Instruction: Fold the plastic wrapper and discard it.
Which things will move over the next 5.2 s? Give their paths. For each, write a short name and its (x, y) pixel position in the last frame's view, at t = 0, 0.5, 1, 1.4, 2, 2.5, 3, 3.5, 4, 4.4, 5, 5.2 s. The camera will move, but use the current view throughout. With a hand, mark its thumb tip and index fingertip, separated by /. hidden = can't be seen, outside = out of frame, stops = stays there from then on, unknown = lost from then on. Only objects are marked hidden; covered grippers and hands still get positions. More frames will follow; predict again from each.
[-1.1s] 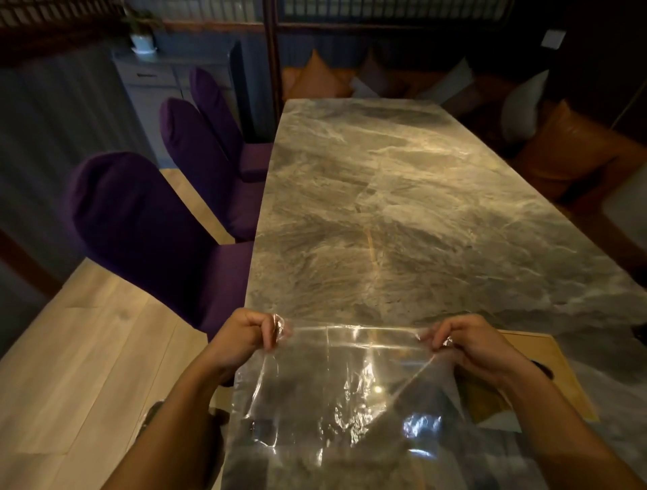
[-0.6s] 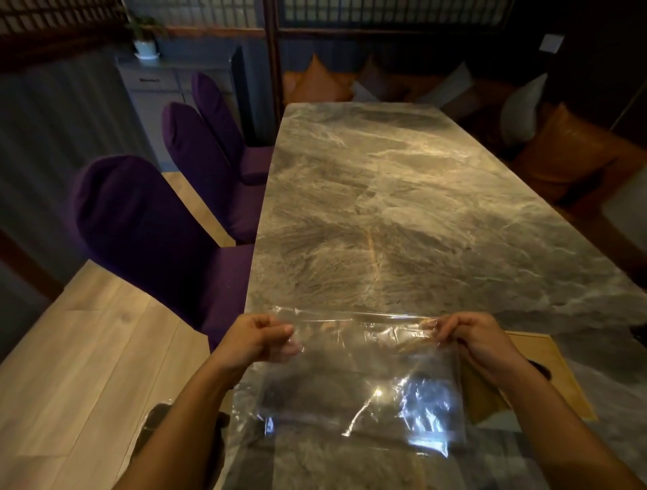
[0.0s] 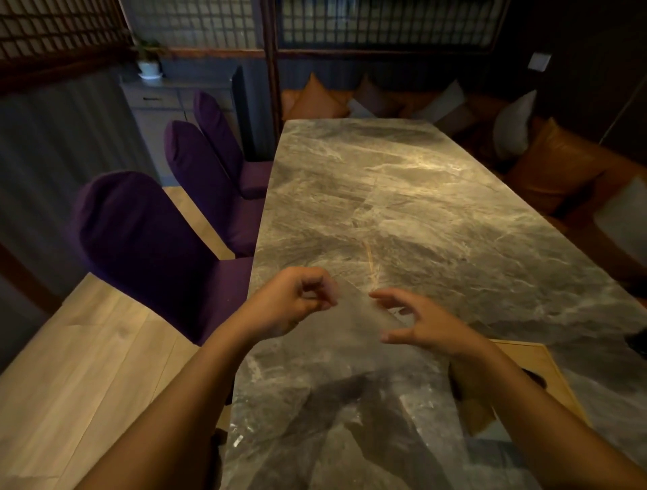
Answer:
clear plastic wrapper: (339, 359) (367, 320) (366, 322) (371, 331) (379, 334) (377, 378) (399, 391) (383, 351) (380, 349) (375, 352) (256, 366) (186, 369)
left hand: (330, 303)/(337, 302) (294, 267)/(301, 269) (330, 326)/(328, 319) (324, 319)/(329, 308) (312, 315)/(325, 308) (300, 329)/(316, 340) (373, 366)/(373, 317) (348, 323)/(354, 315) (349, 327)/(354, 323) (337, 327)/(339, 331) (216, 366)/(201, 357) (146, 365)/(139, 365)
right hand: (375, 336)/(365, 299) (404, 315)/(405, 306) (415, 327)/(409, 315) (416, 326)/(412, 330) (432, 338)/(421, 331) (450, 328)/(447, 339) (406, 340)/(380, 309) (396, 332)/(428, 270) (406, 345)/(410, 337) (402, 336)/(403, 332) (282, 350)/(283, 347) (214, 360)/(216, 353)

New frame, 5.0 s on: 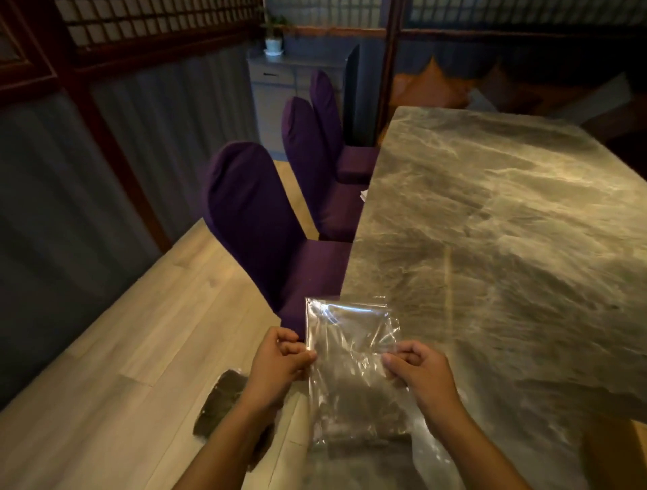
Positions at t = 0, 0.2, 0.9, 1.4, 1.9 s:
clear plastic wrapper: (354, 369) (284, 349) (198, 374) (227, 393) (237, 409)
left hand: (314, 355)/(302, 342) (250, 333)/(246, 332) (171, 367)/(181, 356) (210, 391)/(216, 381) (222, 419)/(220, 412)
right hand: (382, 360)/(385, 357) (310, 347)/(314, 341) (226, 375)/(216, 374) (234, 397)/(241, 400) (229, 416)/(238, 414)

